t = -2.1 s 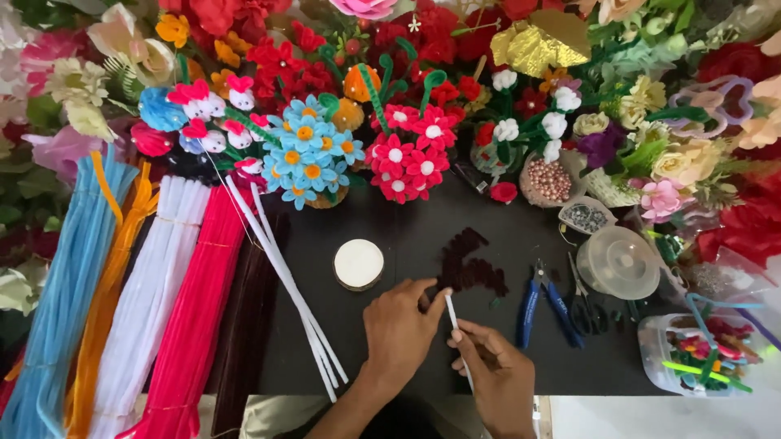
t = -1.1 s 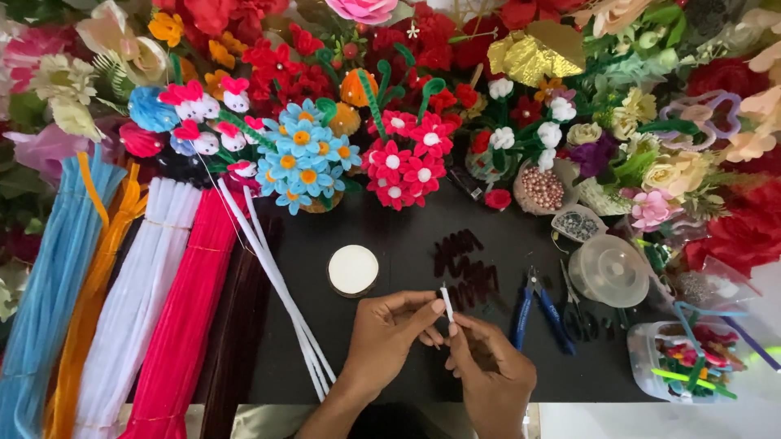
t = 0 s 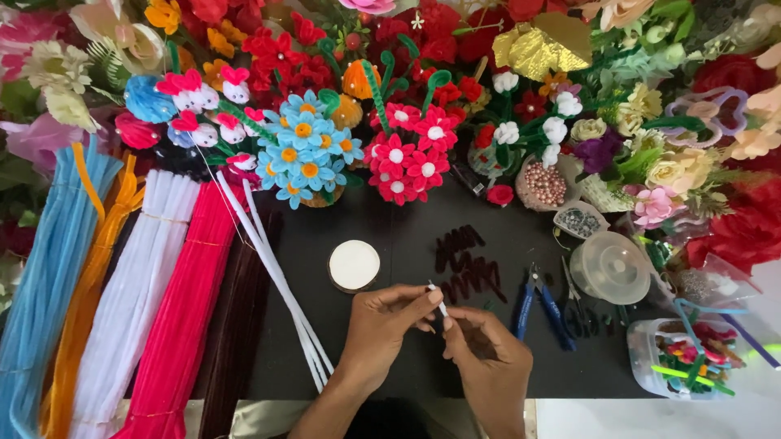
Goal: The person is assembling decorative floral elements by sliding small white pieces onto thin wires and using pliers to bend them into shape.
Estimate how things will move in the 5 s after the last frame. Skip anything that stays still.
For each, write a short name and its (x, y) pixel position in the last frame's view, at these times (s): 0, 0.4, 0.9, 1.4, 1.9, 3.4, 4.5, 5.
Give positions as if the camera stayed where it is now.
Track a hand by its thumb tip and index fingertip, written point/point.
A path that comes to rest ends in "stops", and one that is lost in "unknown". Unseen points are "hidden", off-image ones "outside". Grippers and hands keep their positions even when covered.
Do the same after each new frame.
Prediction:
white pipe cleaner: (443, 310) (441, 307) (441, 306) (442, 306) (440, 305) (506, 292) (503, 278) (507, 280)
dark brown zigzag pipe cleaner: (471, 285) (454, 282) (456, 287) (431, 284) stops
left hand: (437, 296)/(442, 295) (439, 295)/(444, 295) (438, 297)/(438, 285) (438, 298)/(438, 286) (436, 298)/(436, 286) (405, 322)/(401, 341) (413, 323)/(421, 324) (421, 311)/(427, 317)
right hand: (448, 322)/(442, 314) (446, 321)/(442, 316) (445, 318)/(444, 315) (446, 317)/(443, 318) (443, 316)/(439, 319) (423, 346)/(404, 310) (433, 329)/(417, 312) (437, 322)/(425, 304)

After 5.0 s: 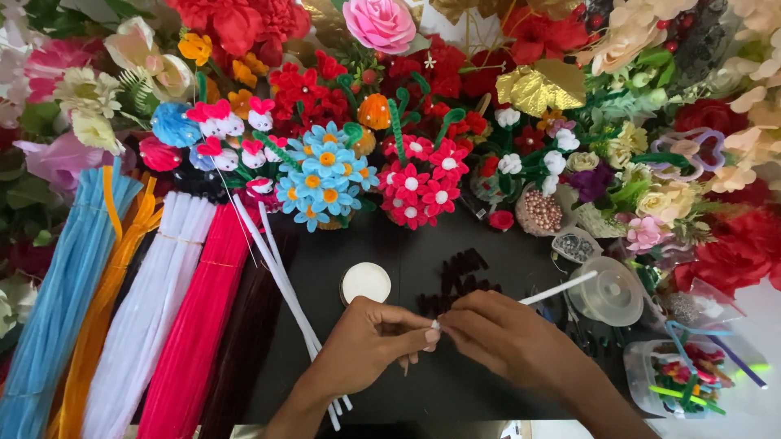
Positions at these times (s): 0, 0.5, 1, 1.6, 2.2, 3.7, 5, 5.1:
white pipe cleaner: (520, 302) (510, 330) (431, 303) (432, 305) (437, 310) (437, 327) (437, 301) (436, 303)
left hand: (439, 333)/(444, 339) (433, 319)/(439, 322) (428, 306)/(439, 304) (433, 303)/(439, 303) (437, 311)/(444, 314) (439, 327)/(443, 342) (438, 304)/(448, 315) (438, 307)/(447, 317)
right hand: (452, 343)/(441, 326) (445, 331)/(443, 313) (439, 333)/(437, 309) (439, 333)/(436, 323) (437, 343)/(435, 335) (451, 344)/(447, 328) (445, 331)/(441, 310) (444, 332)/(441, 313)

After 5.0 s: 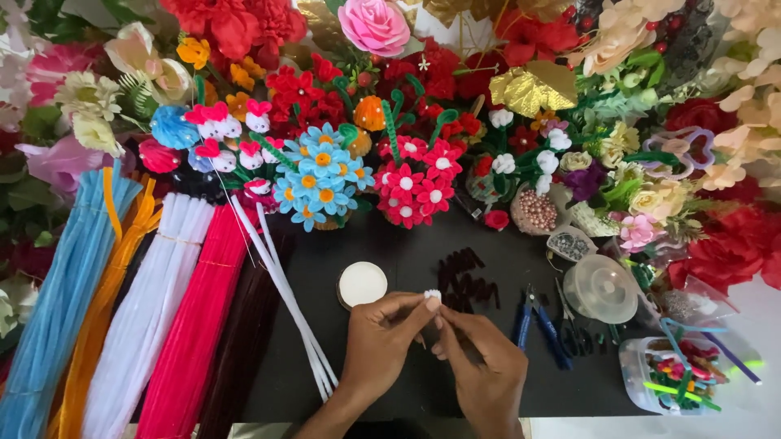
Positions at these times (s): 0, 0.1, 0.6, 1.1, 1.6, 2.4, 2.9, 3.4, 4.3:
white pipe cleaner: (433, 298) (433, 299) (429, 301) (432, 306) (432, 312) (433, 352) (432, 343) (429, 323) (425, 308)
left hand: (434, 300)/(444, 310) (435, 303)/(444, 313) (433, 299)/(438, 311) (436, 307)/(440, 318) (436, 313)/(439, 325) (439, 359)/(440, 366) (438, 347)/(439, 358) (434, 325)/(436, 343) (431, 310)/(427, 341)
right hand: (441, 327)/(438, 306) (441, 328)/(438, 309) (438, 333)/(438, 318) (437, 338)/(435, 330) (437, 343)/(436, 334) (451, 361)/(444, 348) (451, 349)/(442, 338) (455, 332)/(449, 315) (437, 345)/(435, 321)

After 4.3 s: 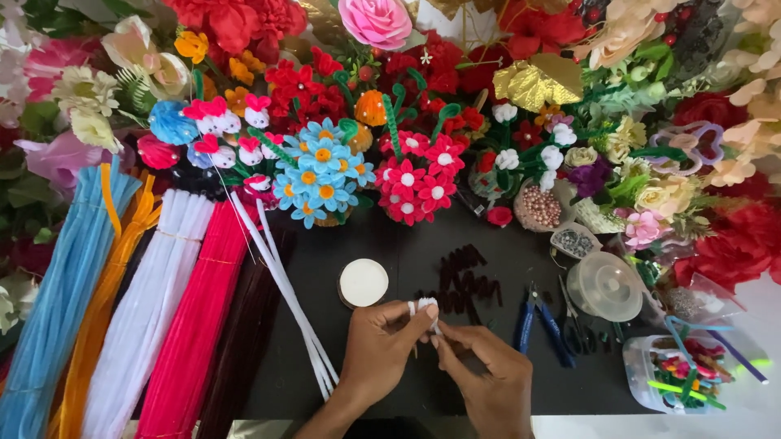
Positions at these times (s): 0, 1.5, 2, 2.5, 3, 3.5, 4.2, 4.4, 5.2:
white pipe cleaner: (426, 307) (435, 346) (436, 338) (428, 323) (428, 311) (423, 312) (428, 332) (430, 336) (452, 337)
left hand: (432, 309)/(428, 341) (444, 348)/(424, 376) (443, 341)/(435, 366) (436, 324)/(440, 344) (436, 313)/(444, 334) (437, 308)/(430, 339) (444, 331)/(436, 349) (447, 339)/(437, 362) (428, 335)/(433, 337)
right hand: (438, 344)/(436, 321) (458, 362)/(456, 352) (458, 350)/(452, 340) (450, 338)/(445, 316) (441, 337)/(441, 316) (436, 345)/(439, 324) (449, 363)/(440, 350) (451, 363)/(444, 350) (475, 343)/(463, 326)

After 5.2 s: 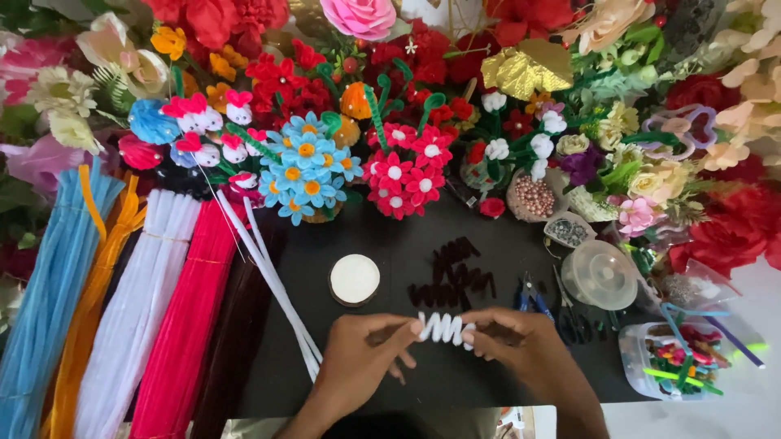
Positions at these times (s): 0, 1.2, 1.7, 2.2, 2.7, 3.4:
white pipe cleaner: (276, 293) (274, 308) (363, 346) (453, 385) (476, 382) (462, 344)
left hand: (420, 328)/(426, 330) (294, 346)/(295, 326) (330, 358)/(347, 355) (449, 379)/(457, 377) (438, 325)/(423, 323) (437, 319)/(434, 313)
right hand: (469, 334)/(456, 318) (340, 379)/(347, 383) unknown

